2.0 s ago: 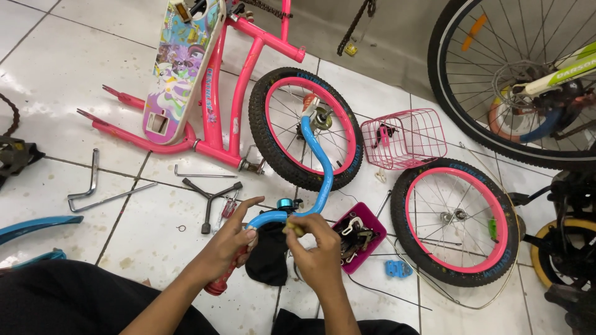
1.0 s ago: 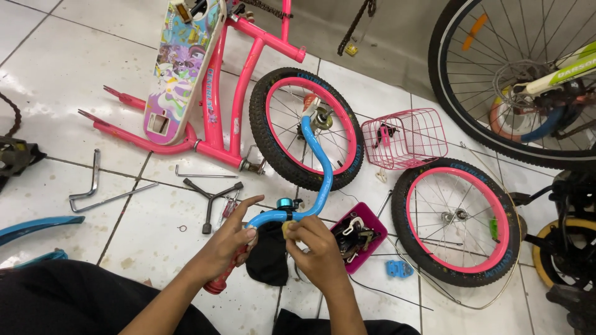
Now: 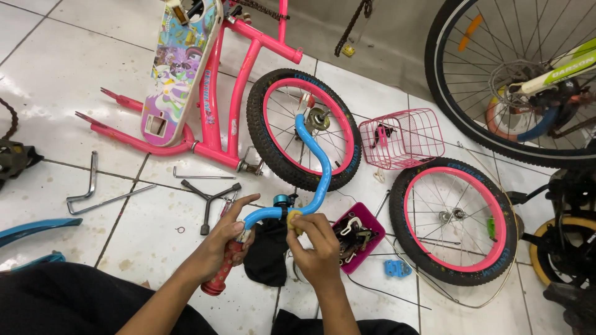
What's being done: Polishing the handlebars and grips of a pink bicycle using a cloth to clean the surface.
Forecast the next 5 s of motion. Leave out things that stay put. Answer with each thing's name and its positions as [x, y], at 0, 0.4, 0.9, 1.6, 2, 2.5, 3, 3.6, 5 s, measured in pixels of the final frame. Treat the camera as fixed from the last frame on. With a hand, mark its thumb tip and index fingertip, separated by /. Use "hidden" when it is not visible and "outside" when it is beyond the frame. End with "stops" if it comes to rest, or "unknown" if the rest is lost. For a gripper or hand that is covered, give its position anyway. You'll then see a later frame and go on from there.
small yellow sponge: [294, 220] [301, 220] [304, 220] [323, 210] [289, 227] [300, 216] [292, 216] [298, 223] [317, 210]
right hand: [291, 231]/[292, 222] [297, 229]/[298, 219] [301, 225]/[302, 219] [321, 215]/[326, 206] [289, 237]/[290, 231] [299, 226]/[300, 215] [291, 228]/[291, 213] [298, 228]/[294, 219] [315, 224]/[329, 211]

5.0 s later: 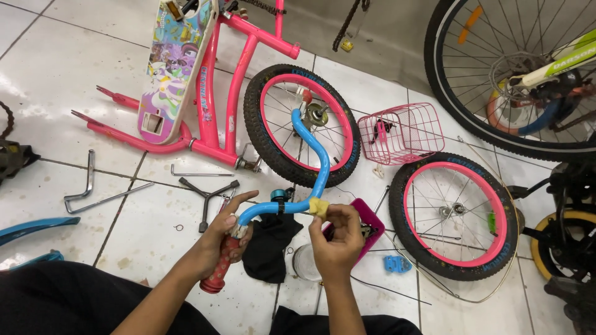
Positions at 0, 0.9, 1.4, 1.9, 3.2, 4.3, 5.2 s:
blue handlebar with red grips: [324, 168] [325, 169] [326, 168] [325, 168] [325, 171] [311, 163] [329, 188]
small yellow sponge: [318, 207] [292, 212] [284, 222] [291, 226] [302, 214] [293, 209] [298, 200]
left hand: [234, 214]/[259, 191] [235, 217]/[259, 193] [234, 215]/[260, 192] [231, 214]/[259, 191] [234, 215]/[259, 193] [271, 252]/[250, 182] [228, 241]/[224, 229]
right hand: [316, 221]/[330, 208] [290, 227]/[301, 217] [281, 231]/[287, 227] [292, 237]/[298, 232] [297, 224]/[307, 220] [299, 220]/[305, 208] [302, 205]/[307, 198]

